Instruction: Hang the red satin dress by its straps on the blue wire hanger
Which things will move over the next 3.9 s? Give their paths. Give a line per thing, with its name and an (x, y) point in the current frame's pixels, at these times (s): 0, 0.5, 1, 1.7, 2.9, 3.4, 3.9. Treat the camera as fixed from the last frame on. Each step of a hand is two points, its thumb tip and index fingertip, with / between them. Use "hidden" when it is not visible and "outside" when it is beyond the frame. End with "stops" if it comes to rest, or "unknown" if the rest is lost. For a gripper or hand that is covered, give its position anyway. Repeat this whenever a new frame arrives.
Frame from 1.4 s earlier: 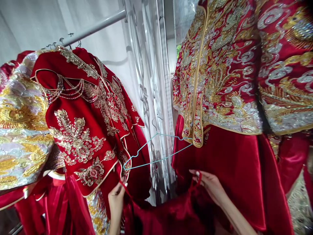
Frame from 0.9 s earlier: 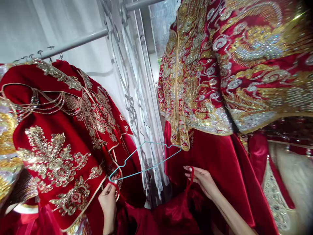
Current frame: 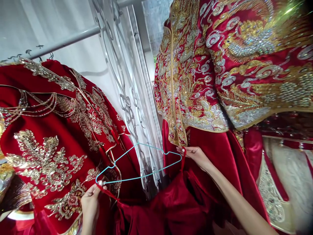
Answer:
red satin dress: (159, 210) (155, 217) (159, 218) (154, 229) (151, 233) (149, 226) (155, 223)
blue wire hanger: (139, 161) (138, 161) (141, 161) (145, 163) stops
left hand: (103, 185)/(100, 182) (102, 187)/(100, 185) (108, 187)/(105, 185) (103, 189)/(102, 185) (104, 185)/(105, 178) (111, 173)/(110, 170) (124, 169)/(123, 172)
right hand: (182, 151)/(178, 147) (174, 148)/(169, 146) (177, 150)/(173, 150) (168, 151)/(173, 157) (170, 151)/(178, 156) stops

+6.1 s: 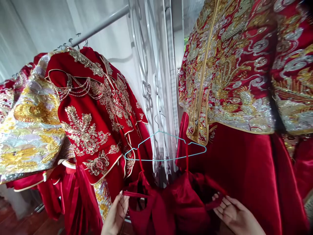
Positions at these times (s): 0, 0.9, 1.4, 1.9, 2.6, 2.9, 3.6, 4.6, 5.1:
red satin dress: (167, 208) (167, 186) (166, 183) (169, 187) (165, 197) (167, 199) (165, 200) (167, 199) (169, 202)
left hand: (124, 195)/(123, 193) (118, 157)/(118, 156) (129, 150)/(129, 150) (137, 149)/(135, 153) (128, 156)/(127, 157) (127, 175)/(125, 177) (123, 153)/(120, 156) (137, 143)/(136, 145) (134, 147)/(136, 149)

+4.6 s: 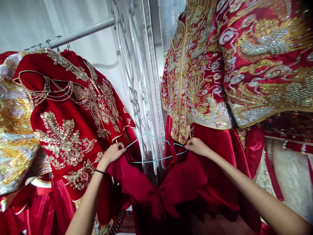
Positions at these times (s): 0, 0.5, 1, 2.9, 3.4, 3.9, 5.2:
red satin dress: (159, 197) (161, 199) (159, 192) (159, 201) (159, 201) (159, 201) (158, 214)
left hand: (126, 149)/(126, 150) (124, 153)/(125, 156) (122, 153)/(119, 160) unknown
right hand: (185, 146)/(191, 150) (186, 140)/(192, 140) (181, 133)/(187, 134) unknown

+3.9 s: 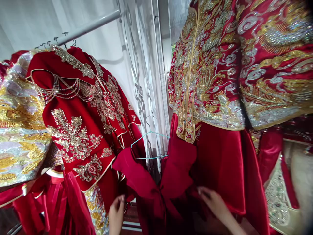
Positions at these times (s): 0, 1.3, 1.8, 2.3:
red satin dress: (160, 196) (162, 212) (163, 205) (161, 197)
left hand: (125, 196)/(126, 195) (129, 154)/(126, 153) (120, 153)/(120, 155) (117, 155)/(119, 157)

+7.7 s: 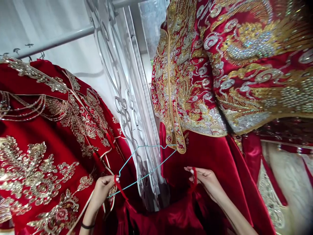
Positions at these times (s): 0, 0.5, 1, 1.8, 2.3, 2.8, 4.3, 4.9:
red satin dress: (161, 220) (162, 220) (156, 216) outside outside outside (154, 219) (157, 218)
left hand: (119, 178)/(118, 182) (114, 175)/(111, 183) (116, 177)/(113, 185) outside (111, 233)/(110, 230) unknown
right hand: (191, 171)/(187, 168) (183, 161)/(180, 155) (164, 155)/(167, 159) (189, 206)/(189, 206) (195, 190)/(195, 192) (203, 201)/(206, 205) (186, 152)/(184, 150) (190, 154)/(187, 159)

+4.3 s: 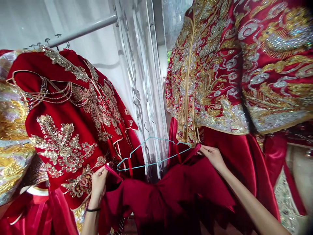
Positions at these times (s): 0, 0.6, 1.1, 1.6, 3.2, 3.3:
red satin dress: (161, 201) (165, 201) (161, 207) (159, 206) (165, 212) (163, 212)
left hand: (110, 166)/(111, 164) (116, 164)/(118, 165) (112, 165)/(114, 167) (120, 155)/(121, 161) (117, 180)/(117, 180) (115, 176)/(116, 174)
right hand: (198, 147)/(194, 145) (202, 149)/(197, 154) (194, 150)/(192, 155) (178, 142)/(182, 149) unknown

